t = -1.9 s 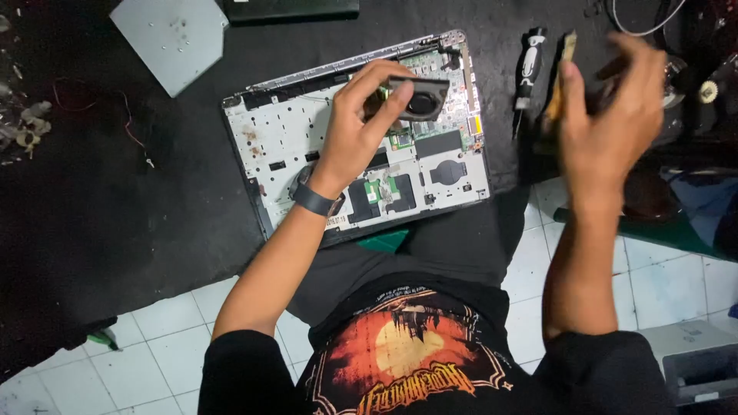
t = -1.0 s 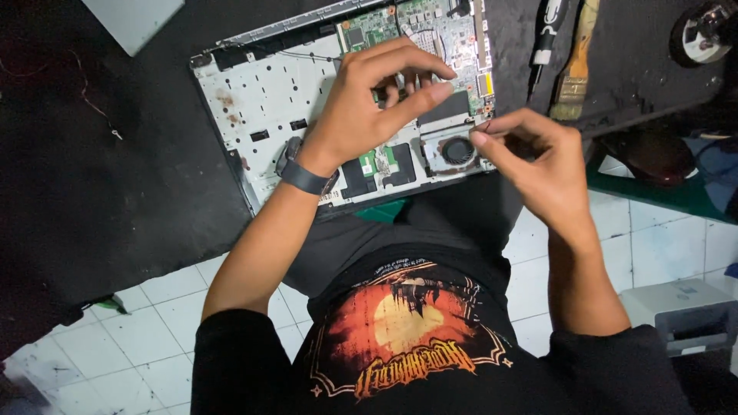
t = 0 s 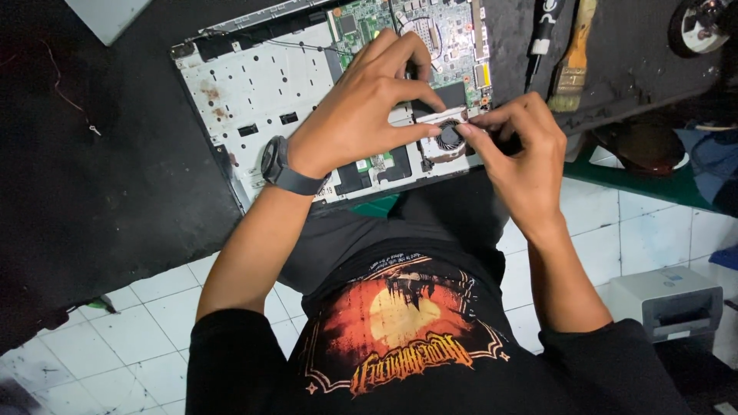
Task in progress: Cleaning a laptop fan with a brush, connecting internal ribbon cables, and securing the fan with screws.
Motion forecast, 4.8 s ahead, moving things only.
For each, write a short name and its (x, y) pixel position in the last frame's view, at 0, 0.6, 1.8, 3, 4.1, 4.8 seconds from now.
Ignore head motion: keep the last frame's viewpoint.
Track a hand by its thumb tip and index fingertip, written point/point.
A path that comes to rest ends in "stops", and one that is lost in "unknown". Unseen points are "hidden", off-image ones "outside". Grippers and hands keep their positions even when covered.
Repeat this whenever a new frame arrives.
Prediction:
left hand: (442, 132)/(437, 111) (444, 132)/(436, 113) (452, 132)/(453, 104) (453, 129)/(466, 96) (451, 128)/(463, 96) (451, 130)/(460, 97)
right hand: (464, 123)/(475, 124) (478, 114)/(481, 105) (473, 96)/(481, 105) (479, 95)/(478, 93) (476, 93)/(482, 91) (477, 89)/(485, 93)

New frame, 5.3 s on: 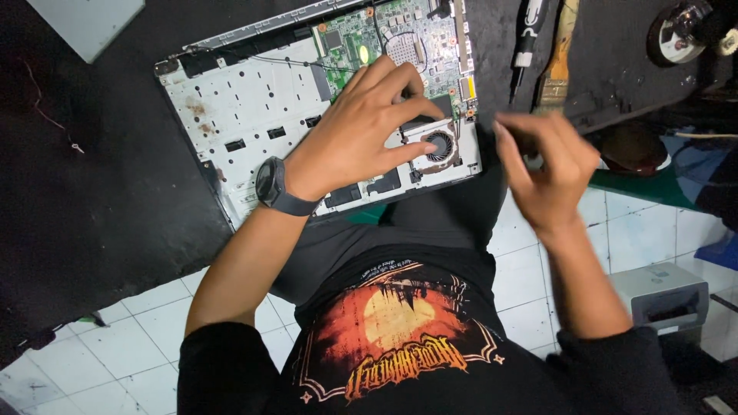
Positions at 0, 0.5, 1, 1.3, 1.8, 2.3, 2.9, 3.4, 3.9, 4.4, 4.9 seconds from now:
black and white screwdriver: (528, 37) (528, 37) (528, 37) (528, 37) (528, 37) (524, 6) outside outside (443, 23) (560, 75) (536, 84)
left hand: (436, 147)/(436, 115) (439, 140)/(436, 115) (443, 151)/(428, 117) (441, 150)/(425, 118) (442, 157)/(427, 118) (435, 156)/(425, 118) (426, 148)/(415, 130) (434, 153)/(441, 127) (423, 128)/(409, 129) (441, 109)/(436, 77) (438, 100)/(443, 83)
right hand: (499, 124)/(500, 120) (456, 195)/(455, 196) (454, 193)/(456, 194) (455, 193)/(456, 194) (465, 202)/(468, 200) (514, 16)/outside outside outside unknown

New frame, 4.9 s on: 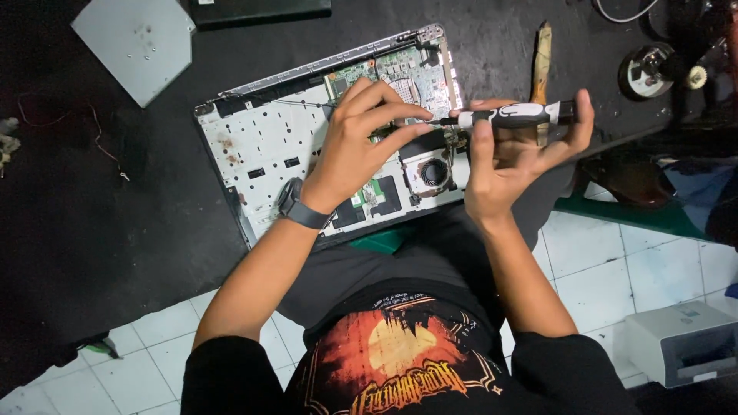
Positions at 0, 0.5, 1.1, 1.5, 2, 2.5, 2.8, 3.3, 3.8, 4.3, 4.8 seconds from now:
black and white screwdriver: (510, 115) (494, 117) (444, 144) (458, 159) (495, 188) (476, 190) (462, 188) (459, 194) (470, 195) stops
left hand: (426, 129)/(430, 115) (424, 128)/(425, 115) (419, 130)/(420, 121) (429, 145)/(431, 128) (437, 163)/(435, 143) (438, 163)/(433, 146) (437, 164)/(431, 147) (437, 166)/(425, 151) stops
right hand: (487, 119)/(528, 97) (483, 119)/(574, 106) (447, 134)/(522, 143) (463, 144)/(544, 153) (487, 186)/(549, 186) (467, 191)/(518, 193) (468, 199)/(500, 188) (457, 197)/(491, 191) (465, 198)/(503, 195) (456, 196)/(501, 194) (462, 192)/(499, 200)

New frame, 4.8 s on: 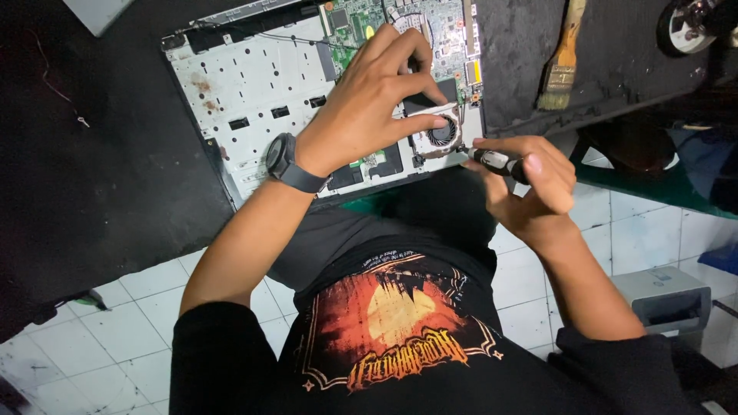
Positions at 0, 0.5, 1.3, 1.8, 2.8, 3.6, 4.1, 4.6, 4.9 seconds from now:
black and white screwdriver: (499, 163) (500, 153) (465, 43) (486, 39) (520, 32) (527, 64) (538, 82) (532, 104) (531, 105)
left hand: (447, 123)/(437, 103) (447, 124)/(435, 103) (435, 133)/(421, 110) (441, 110)/(441, 92) (427, 90)/(427, 57) (438, 91)/(443, 77) (433, 89)/(440, 75) (429, 92)/(438, 79) (430, 97)/(438, 79)
right hand: (475, 154)/(526, 165) (484, 158)/(534, 152) (422, 45)/(478, 88) outside (521, 18)/outside (514, 62)/(594, 35) (514, 78)/(620, 76) (506, 89)/(613, 106) (505, 99)/(594, 93)

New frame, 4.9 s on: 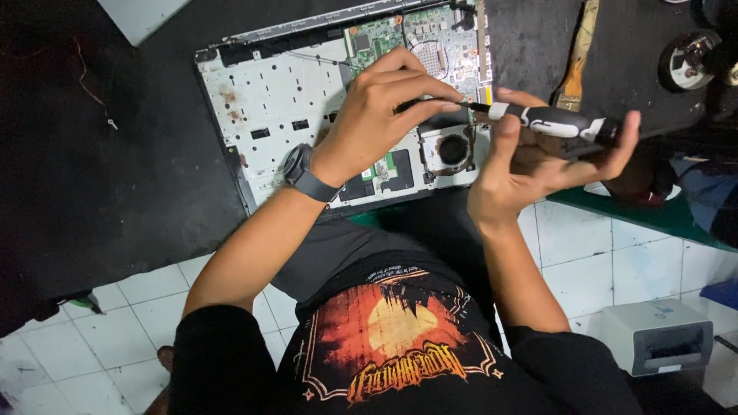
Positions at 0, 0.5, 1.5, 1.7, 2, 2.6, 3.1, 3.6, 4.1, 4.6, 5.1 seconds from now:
black and white screwdriver: (547, 121) (501, 176) (473, 183) (467, 188) (458, 186) (463, 191) (465, 184) (453, 189) (459, 193) (463, 196) (468, 187)
left hand: (450, 111)/(458, 94) (458, 137)/(463, 106) (454, 133)/(458, 105) (454, 132)/(458, 104) (453, 133)/(457, 107) (454, 133)/(458, 106) (453, 135)/(458, 106) (455, 133)/(457, 106) (456, 136)/(458, 105) stops
right hand: (521, 115)/(607, 111) (470, 177)/(532, 171) (432, 194)/(466, 191) (430, 194)/(459, 200) (427, 195)/(448, 201) (429, 194)/(472, 199) (435, 190)/(462, 190) (423, 192)/(448, 200) (435, 196)/(468, 203) (449, 199)/(457, 211) (441, 202)/(468, 198)

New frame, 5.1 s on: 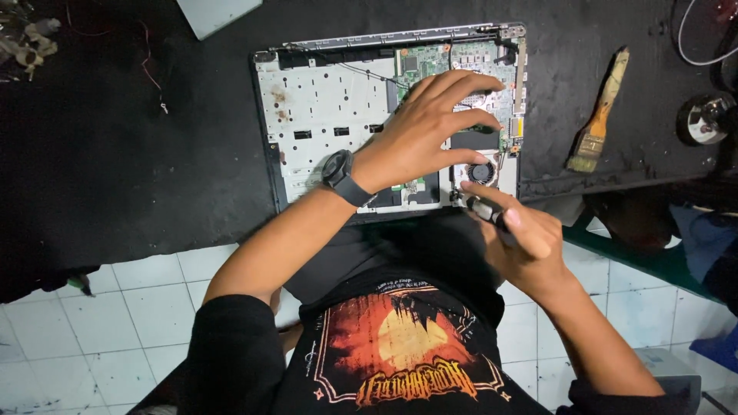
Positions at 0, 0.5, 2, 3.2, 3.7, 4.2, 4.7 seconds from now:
black and white screwdriver: (485, 210) (484, 211) (572, 115) stops
black wired laptop speaker set: (155, 76) (155, 76) (134, 80) (73, 142) (368, 157) (390, 175) (368, 174)
left hand: (486, 162)/(495, 133) (484, 163)/(495, 134) (178, 88)/(141, 55) (65, 155)/(55, 122) (333, 183)/(340, 168) (367, 197)/(371, 179) (350, 185)/(344, 180)
right hand: (473, 217)/(510, 213) (467, 208)/(511, 217) (446, 215)/(454, 180) (429, 212)/(434, 202) (440, 235)/(442, 227) (458, 204)/(452, 200) (456, 230)/(459, 222)

